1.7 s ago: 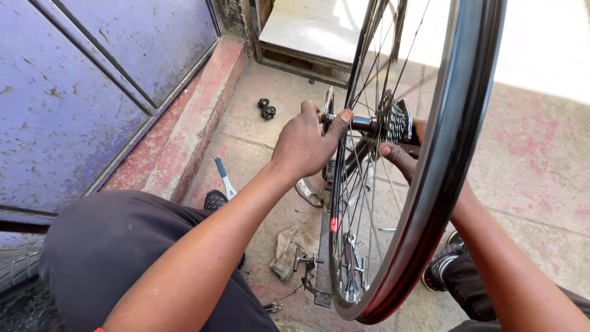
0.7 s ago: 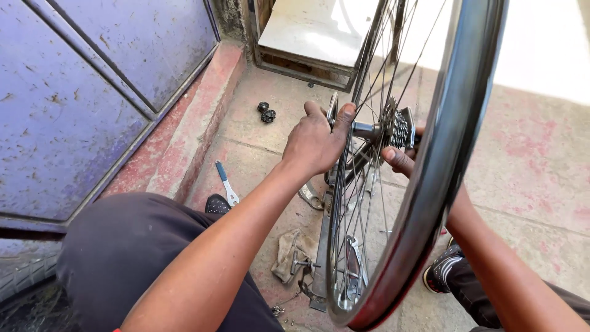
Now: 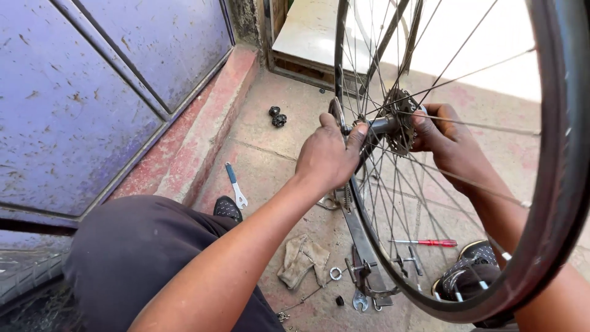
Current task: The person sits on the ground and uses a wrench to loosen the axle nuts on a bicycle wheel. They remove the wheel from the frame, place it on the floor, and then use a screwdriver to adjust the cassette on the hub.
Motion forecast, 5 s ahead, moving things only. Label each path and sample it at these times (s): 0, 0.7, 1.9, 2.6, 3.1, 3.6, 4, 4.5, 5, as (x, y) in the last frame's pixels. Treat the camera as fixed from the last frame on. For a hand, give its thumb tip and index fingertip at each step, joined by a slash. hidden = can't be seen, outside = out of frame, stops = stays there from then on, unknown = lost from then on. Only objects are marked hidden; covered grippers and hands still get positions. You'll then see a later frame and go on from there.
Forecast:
quick-release skewer with lever: hidden (326, 140) (324, 150) hidden hidden hidden (336, 131) (334, 139) (334, 132)
left hand: (362, 125)/(333, 133) (342, 94)/(345, 105) (338, 90)/(342, 107) (355, 90)/(349, 104) (353, 74)/(349, 117) (382, 136)/(342, 137) (409, 148)/(358, 151) (406, 169)/(389, 169) (401, 158)/(391, 162)
right hand: (416, 118)/(409, 117) (554, 192)/(494, 177) (490, 264)/(493, 213) (451, 237)/(420, 270) (446, 301)/(470, 229) (502, 234)/(517, 162) (543, 205)/(494, 211) (505, 142)/(498, 119) (420, 146)/(430, 121)

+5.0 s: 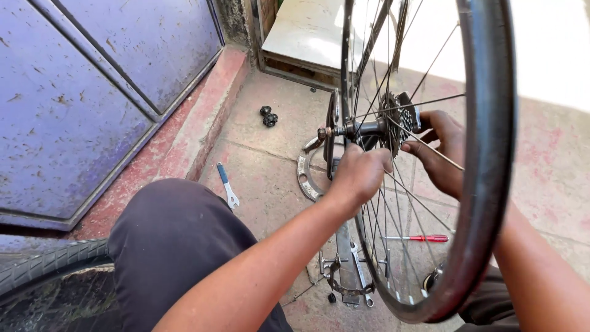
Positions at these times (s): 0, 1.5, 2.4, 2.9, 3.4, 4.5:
black bicycle wheel with cassette: (380, 127) (374, 124) (388, 149) (368, 159) (447, 174) (10, 26)
black metal truing stand: (336, 166) (336, 166) (336, 166) (336, 166) (336, 166) (367, 146)
quick-release skewer with lever: (318, 136) (312, 133) (316, 145) (301, 157) (312, 146) hidden
small black skewer nut: hidden (407, 124) (424, 160) (413, 164) hidden hidden
left hand: (386, 161)/(377, 165) (384, 125)/(373, 166) (377, 132)/(396, 142) (334, 153)/(380, 151) (353, 178)/(378, 157) outside
right hand: (406, 148)/(415, 123) (384, 263)/(375, 253) (339, 293)/(339, 288) unknown

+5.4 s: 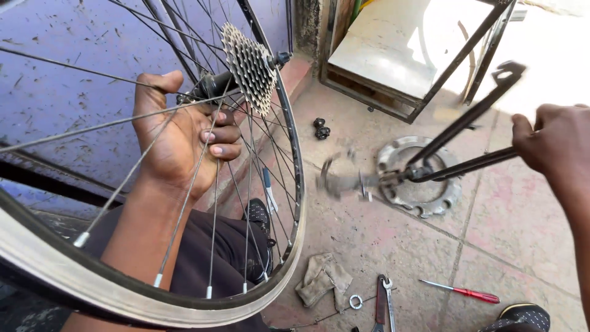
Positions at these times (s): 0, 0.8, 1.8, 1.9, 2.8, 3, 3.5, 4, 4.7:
black bicycle wheel with cassette: (221, 85) (343, 162) (374, 193) (373, 194) (386, 197) (382, 198) (385, 198) (378, 208) (340, 204)
black metal truing stand: (442, 161) (473, 148) (479, 150) stops
quick-release skewer with lever: hidden (306, 163) (345, 181) (342, 178) (346, 182) (342, 187) (349, 181) (336, 204) hidden
small black skewer nut: (284, 58) (388, 164) hidden hidden hidden hidden hidden hidden (378, 203)
left hand: (169, 74)/(223, 88) (320, 156)/(332, 165) (342, 189)/(346, 169) (344, 192)/(350, 179) (347, 170)/(340, 168) (340, 183)/(330, 185) (348, 175)/(349, 163) (334, 185)/(329, 178) (316, 185)/(318, 179)
right hand: (525, 113)/(545, 142) (418, 151)/(415, 165) (401, 200)/(399, 195) (403, 198)/(397, 203) (405, 207)/(410, 203) (402, 207)/(408, 205) (403, 211)/(407, 203) (398, 212)/(399, 206) (380, 206)/(381, 218)

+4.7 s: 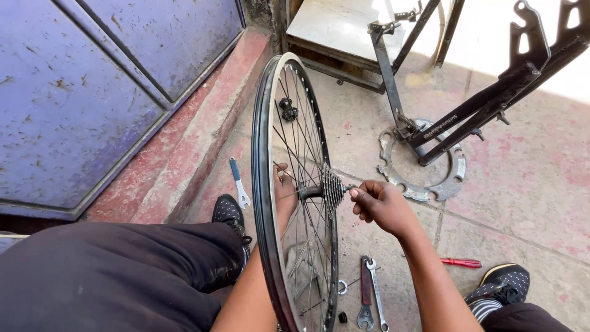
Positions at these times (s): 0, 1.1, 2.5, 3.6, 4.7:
black bicycle wheel with cassette: (312, 192) (343, 189) (335, 189) (340, 190) (342, 189)
small black skewer nut: (351, 188) (371, 193) (371, 193) (375, 195) (377, 192)
left hand: (285, 172)/(287, 166) (306, 165)/(304, 155) stops
right hand: (353, 192)/(356, 204) (376, 187)/(371, 196) (368, 199)/(370, 192) (371, 203)/(373, 188) (369, 199)/(374, 177)

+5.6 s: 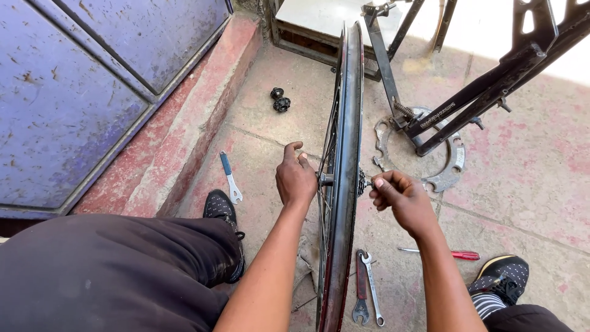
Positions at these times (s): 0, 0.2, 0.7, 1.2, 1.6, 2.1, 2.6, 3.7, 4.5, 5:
right hand: (377, 182)/(373, 183) (374, 182)/(373, 172) (373, 186)/(376, 175) (373, 179)/(373, 172) (373, 184)/(374, 176) (373, 186)/(377, 174) (372, 190)/(376, 175) (377, 178)/(377, 169) (373, 186)/(375, 172) (369, 185)/(371, 167)

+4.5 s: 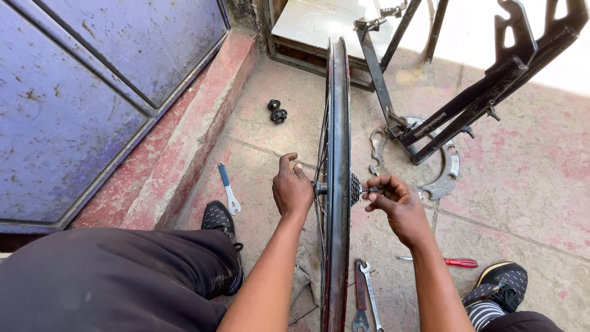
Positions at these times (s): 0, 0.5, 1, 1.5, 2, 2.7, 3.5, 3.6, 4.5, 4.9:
black bicycle wheel with cassette: (336, 188) (338, 189) (336, 188) (337, 188) (337, 188) (339, 188) (334, 186) (341, 184) (413, 161) (429, 153)
quick-release skewer with lever: hidden hidden hidden hidden hidden hidden (365, 185) (368, 182) (342, 177) (319, 159)
left hand: (298, 168)/(298, 157) (298, 168)/(297, 158) (297, 169)/(296, 158) (297, 169)/(297, 158) (297, 168)/(296, 157) (298, 169)/(298, 158) (297, 168)/(296, 159) (298, 167)/(296, 163) (335, 173)/(323, 163) (308, 150)/(303, 145)
right hand: (368, 195)/(369, 181) (364, 195)/(366, 177) (365, 195)/(369, 177) (367, 194)/(370, 177) (368, 193)/(368, 181) (369, 196)/(372, 175) (418, 174)/(409, 170) (419, 173)/(398, 171) (505, 126)/(514, 121) (538, 98)/(564, 97)

